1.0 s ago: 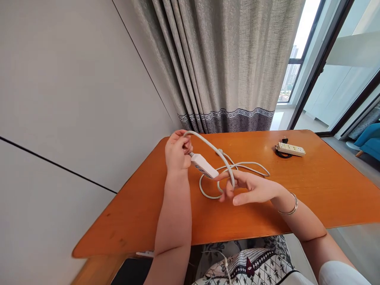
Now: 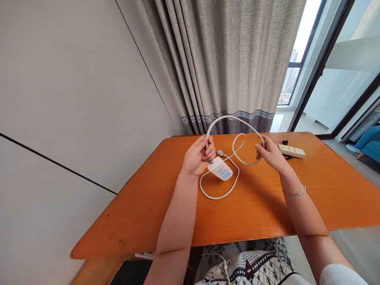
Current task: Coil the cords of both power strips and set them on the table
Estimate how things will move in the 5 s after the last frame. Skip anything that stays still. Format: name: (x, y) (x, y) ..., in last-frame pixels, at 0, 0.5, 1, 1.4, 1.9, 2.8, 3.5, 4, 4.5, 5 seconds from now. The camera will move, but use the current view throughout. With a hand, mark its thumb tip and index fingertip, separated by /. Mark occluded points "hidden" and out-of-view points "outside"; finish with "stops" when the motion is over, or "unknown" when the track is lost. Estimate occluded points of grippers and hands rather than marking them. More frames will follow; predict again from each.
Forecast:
white power strip with blue sockets and white cord: (220, 169) (223, 165) (221, 176) (215, 173) (231, 188) (242, 188) (260, 213) (261, 188) (276, 170) (278, 161)
left hand: (212, 136)/(210, 143) (226, 141)/(226, 145) (233, 143)/(229, 148) (219, 136)/(218, 142) (243, 150)/(244, 162) (247, 167)/(250, 169) (247, 185)/(254, 156) (241, 159)/(243, 148) (211, 146)/(213, 143) (174, 132)/(171, 137)
right hand: (254, 145)/(255, 139) (233, 177)/(227, 163) (239, 181)/(231, 152) (232, 174)/(225, 169) (260, 142)/(255, 132) (240, 156)/(239, 157) (235, 179)/(241, 183) (258, 147)/(256, 153) (280, 133)/(275, 136) (310, 128)/(299, 128)

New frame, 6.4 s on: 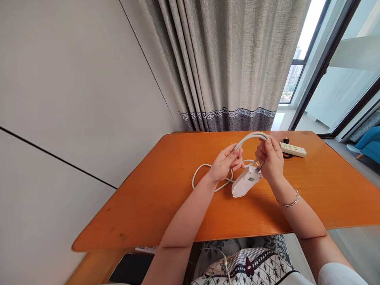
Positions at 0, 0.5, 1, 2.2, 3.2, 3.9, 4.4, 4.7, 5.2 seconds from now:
white power strip with blue sockets and white cord: (246, 182) (249, 182) (248, 182) (243, 165) (234, 196) (235, 194) (233, 188) (221, 175) (210, 168)
left hand: (240, 148)/(238, 158) (233, 143)/(228, 155) (233, 140)/(232, 149) (251, 155)/(253, 160) (241, 150)/(237, 171) (242, 146)/(238, 161) (212, 136)/(211, 153) (183, 130)/(187, 144) (158, 126)/(166, 143)
right hand: (265, 137)/(259, 142) (255, 144)/(247, 147) (254, 146)/(249, 151) (235, 165)/(237, 166) (247, 158)/(237, 155) (252, 147)/(247, 145) (244, 149)/(237, 150) (242, 164)/(235, 155) (257, 137)/(256, 142)

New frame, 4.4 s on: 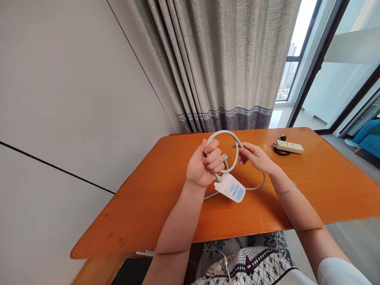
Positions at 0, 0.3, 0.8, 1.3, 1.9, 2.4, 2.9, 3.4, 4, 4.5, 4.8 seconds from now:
white power strip with blue sockets and white cord: (230, 188) (218, 175) (206, 169) (218, 171) (222, 163) (219, 189) (225, 200) (226, 196) (217, 186) (210, 178) (207, 173)
left hand: (207, 136)/(207, 154) (178, 131)/(182, 146) (151, 129)/(159, 146) (211, 139)/(214, 156) (233, 151)/(236, 151) (236, 150)/(230, 165) (230, 143)/(230, 158) (234, 144)/(233, 158) (172, 133)/(180, 142) (150, 134)/(163, 142) (172, 130)/(186, 144)
right hand: (240, 148)/(233, 150) (240, 163)/(233, 154) (253, 135)/(253, 141) (235, 165)/(232, 164) (234, 172)/(238, 138) (246, 159)/(237, 147) (248, 153)/(240, 149) (249, 144)/(244, 151) (229, 158)/(222, 162) (234, 158)/(227, 151) (231, 179)/(223, 172)

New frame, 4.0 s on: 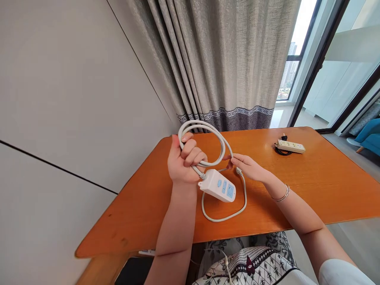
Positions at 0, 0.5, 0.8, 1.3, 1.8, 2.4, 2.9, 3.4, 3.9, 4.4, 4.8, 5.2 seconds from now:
white power strip with blue sockets and white cord: (218, 186) (211, 178) (208, 173) (222, 182) (227, 193) (228, 192) (227, 192) (226, 193) (228, 192) (229, 193) (228, 196) (229, 188)
left hand: (173, 134)/(181, 142) (151, 135)/(163, 143) (172, 130)/(186, 144) (238, 157)/(238, 162) (233, 151)/(243, 158) (212, 140)/(219, 149) (219, 141)/(226, 150) (227, 144)/(229, 158) (221, 141)/(219, 157) (219, 142)/(219, 159) (220, 144)/(219, 156) (199, 138)/(203, 151)
right hand: (230, 158)/(223, 162) (235, 158)/(227, 151) (232, 179)/(224, 172) (230, 176)/(239, 175) (245, 154)/(246, 149) (238, 157)/(234, 149) (245, 141)/(242, 151) (255, 135)/(249, 155) (254, 137)/(241, 152) (253, 141)/(244, 153) (252, 142)/(236, 150) (242, 146)/(228, 152)

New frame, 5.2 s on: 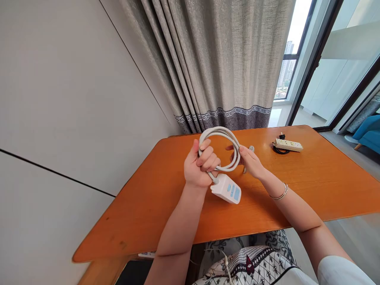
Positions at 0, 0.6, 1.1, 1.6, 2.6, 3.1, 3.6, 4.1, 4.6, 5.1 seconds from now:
white power strip with blue sockets and white cord: (227, 188) (198, 175) (208, 172) (219, 185) (219, 197) (227, 201) (222, 192) (219, 189) (220, 189) (217, 184)
left hand: (196, 139)/(199, 152) (121, 146)/(135, 150) (170, 134)/(184, 149) (232, 152)/(230, 160) (235, 160)/(235, 173) (219, 141)/(221, 156) (224, 141)/(227, 154) (228, 139)/(234, 155) (229, 144)/(232, 158) (208, 135)/(216, 150)
right hand: (239, 146)/(226, 152) (230, 158)/(230, 151) (228, 169)/(224, 166) (236, 172)/(227, 173) (249, 152)/(247, 145) (247, 138)/(231, 150) (245, 139)/(241, 153) (242, 144)/(244, 156) (244, 144)/(240, 155) (248, 147)/(237, 149)

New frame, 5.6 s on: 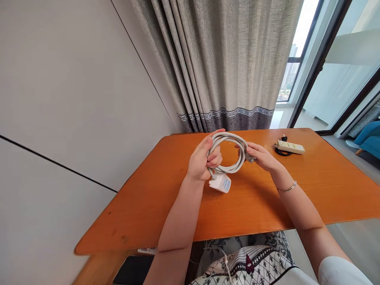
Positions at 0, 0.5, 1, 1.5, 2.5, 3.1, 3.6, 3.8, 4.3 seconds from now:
white power strip with blue sockets and white cord: (220, 183) (230, 186) (225, 184) (219, 176) (238, 154) (239, 149) (300, 173) (311, 172) (311, 171)
left hand: (212, 134)/(223, 128) (211, 136)/(219, 137) (193, 135)/(205, 131) (172, 132)/(181, 125) (208, 135)/(218, 133) (218, 133)/(224, 134) (233, 147)/(236, 140) (240, 153)/(242, 146) (245, 163)/(247, 154)
right hand: (245, 148)/(234, 149) (247, 149)/(238, 151) (249, 139)/(234, 149) (225, 193)/(220, 183) (245, 151)/(240, 144) (243, 146)/(244, 138) (303, 168)/(304, 166) (314, 171)/(314, 171) (315, 169)/(324, 165)

